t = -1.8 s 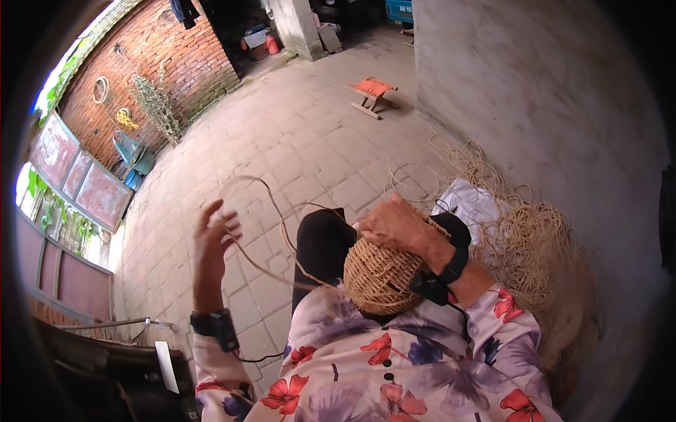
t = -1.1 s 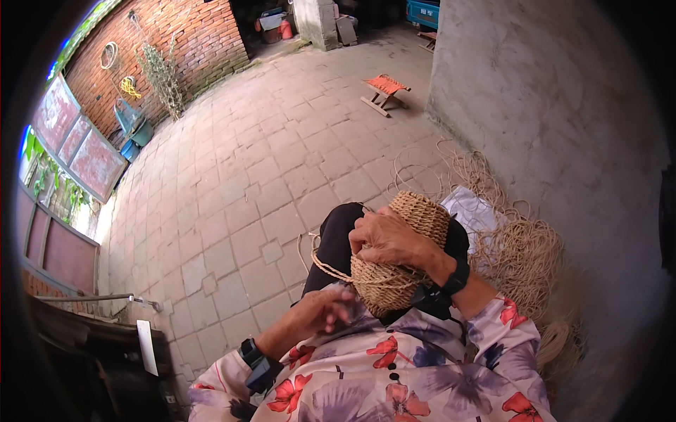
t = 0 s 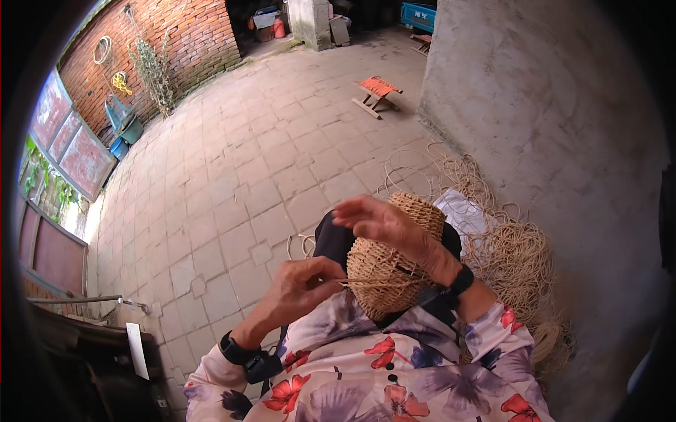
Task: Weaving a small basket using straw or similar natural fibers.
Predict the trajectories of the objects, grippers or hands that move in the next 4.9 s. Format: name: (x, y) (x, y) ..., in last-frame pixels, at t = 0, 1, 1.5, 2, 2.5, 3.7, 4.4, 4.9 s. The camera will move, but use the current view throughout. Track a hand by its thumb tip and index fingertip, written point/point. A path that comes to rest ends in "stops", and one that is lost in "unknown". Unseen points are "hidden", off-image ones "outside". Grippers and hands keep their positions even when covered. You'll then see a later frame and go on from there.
woven straw basket: (393, 261) (395, 252) (397, 249) (410, 257) (406, 255) (395, 252) stops
twisted straw weaving cord: (354, 282) (423, 275) (419, 254) (382, 237) (393, 252) (418, 311) (410, 292) (404, 296)
left hand: (336, 286)/(337, 279) (378, 287)/(385, 273) (384, 294)/(389, 284) (392, 288)/(400, 284) (383, 245)/(373, 237) (375, 324)/(371, 322) (372, 270)/(376, 261) (377, 275)/(381, 265)
right hand: (345, 239)/(333, 218) (455, 262)/(447, 254) (432, 225)/(426, 218) (385, 233)/(380, 231) (394, 249)/(382, 251) (423, 260)/(421, 260) (420, 270)/(415, 268) (409, 268)/(412, 267)

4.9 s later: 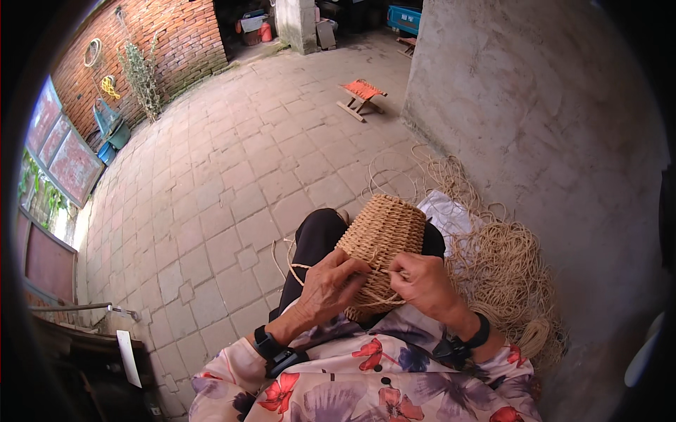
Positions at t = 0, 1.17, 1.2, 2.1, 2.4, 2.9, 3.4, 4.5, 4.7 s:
twisted straw weaving cord: (388, 300) (384, 297) (384, 297) (369, 277) (369, 299) (369, 290) (335, 265) (384, 276) (390, 275)
left hand: (361, 279)/(364, 269) (370, 264)/(370, 262) (371, 264)/(368, 262) (332, 248)/(333, 246) (342, 238)/(344, 231) (350, 249)/(354, 266) (338, 244)/(341, 236) (337, 254)/(336, 249) (337, 274)/(336, 259)
right hand: (392, 272)/(395, 271) (396, 277)/(380, 270) (396, 277)/(382, 270) (382, 212)/(389, 204) (386, 215)/(392, 206) (387, 212)/(389, 204) (360, 252)/(345, 240) (401, 274)/(396, 263) (413, 277)/(408, 270)

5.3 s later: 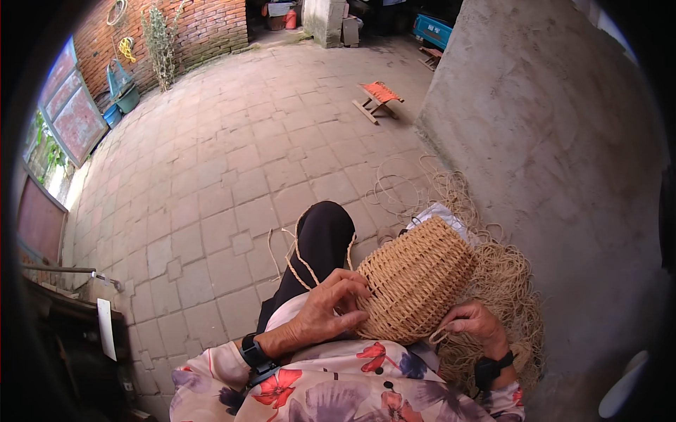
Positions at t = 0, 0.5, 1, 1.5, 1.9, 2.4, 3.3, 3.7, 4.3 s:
woven straw basket: (414, 281) (423, 281) (422, 281) (413, 278) (404, 274) (388, 264) stops
twisted straw weaving cord: (437, 333) (450, 332) (451, 331) (440, 325) (431, 318) (420, 277) (396, 265) stops
left hand: (366, 318)/(364, 299) (378, 327)/(384, 294) (377, 328)/(388, 285) (359, 307)/(359, 301) (374, 254)/(373, 251) (369, 238)/(364, 231) (387, 246)/(386, 240) (365, 268)/(371, 260) (383, 265)/(373, 257)
right hand: (449, 329)/(441, 326) (461, 324)/(453, 321) (460, 323)/(453, 321) (451, 316)/(444, 316) (441, 312)/(435, 311) (433, 274)/(426, 272) (413, 274)/(410, 258) (412, 275)/(410, 259) (408, 279)/(406, 266)

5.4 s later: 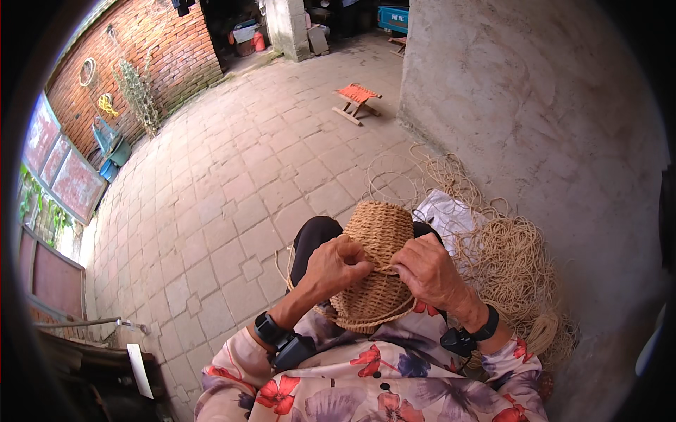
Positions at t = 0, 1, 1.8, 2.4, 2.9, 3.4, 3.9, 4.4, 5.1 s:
twisted straw weaving cord: (383, 269) (379, 278) (393, 291) (395, 280) (366, 273) (371, 266) (328, 264) (322, 239) (289, 248)
left hand: (368, 266)/(354, 266) (368, 276)/(368, 271) (374, 274)/(377, 269) (364, 270)/(363, 264) (341, 269)/(341, 259) (356, 256)/(358, 266) (313, 255)/(303, 260) (319, 258)/(320, 253) (244, 234)/(241, 233)
right hand: (399, 270)/(399, 263) (387, 280)/(391, 279) (397, 281)/(383, 277) (389, 195)/(397, 186) (382, 204)/(383, 208) (380, 204)/(382, 207) (380, 210)/(381, 206) (384, 210)/(386, 210) (385, 209)/(388, 209)

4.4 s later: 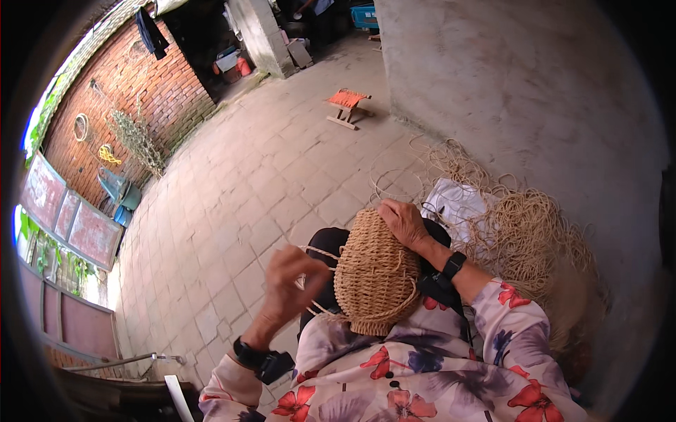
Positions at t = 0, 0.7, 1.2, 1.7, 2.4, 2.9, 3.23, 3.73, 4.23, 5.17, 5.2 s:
woven straw basket: (376, 272) (376, 271) (377, 272) (377, 272) (379, 272) (378, 273) (378, 272) (379, 272) (379, 272) (321, 254) (322, 253)
twisted straw weaving cord: (320, 253) (298, 265) (316, 258) (319, 260) (332, 275) (273, 282) (338, 271) (300, 289) (295, 272) (258, 295) (257, 296)
left hand: (320, 271)/(319, 266) (253, 258)/(251, 258) (323, 268)/(307, 247) (297, 270)/(302, 269) (345, 278)/(346, 273) (188, 286)/(185, 284) (332, 278)/(334, 270) (263, 269)/(262, 257) (339, 278)/(339, 267) (287, 285)/(297, 271) (293, 290)/(299, 274)
right hand: (381, 213)/(383, 212) (382, 212)/(385, 211) (385, 212)/(388, 212) (385, 212)/(387, 212) (384, 213)/(386, 212) (385, 211)/(387, 212) (384, 212)/(386, 211) (386, 212)/(387, 211) (389, 213)/(392, 211) (373, 206)/(371, 208) (372, 208)/(370, 208)

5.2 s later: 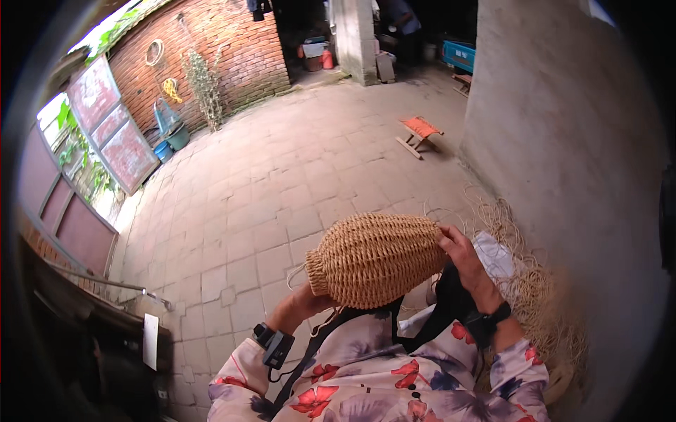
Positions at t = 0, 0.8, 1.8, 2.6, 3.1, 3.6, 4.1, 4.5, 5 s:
woven straw basket: (377, 258) (363, 258) (346, 254) (298, 318) (292, 266) (399, 258) (427, 290) stops
twisted straw weaving cord: (295, 276) (287, 278) hidden (332, 272) (347, 282) (308, 263) (337, 265) stops
left hand: (333, 283)/(343, 270) (328, 272)/(349, 273) (315, 282)/(336, 280) (285, 346)/(307, 345) (285, 303)/(313, 299) (360, 278)/(366, 250) (391, 322)/(396, 288) (379, 330)/(397, 324) (391, 327)/(391, 292)
right hand: (440, 233)/(434, 233) (368, 275)/(366, 230) (402, 262)/(400, 241) (420, 287)/(416, 280) (417, 278)/(414, 273) (460, 227)/(450, 228) (473, 238)/(467, 246) (496, 267)/(493, 281) (472, 250)/(467, 245)

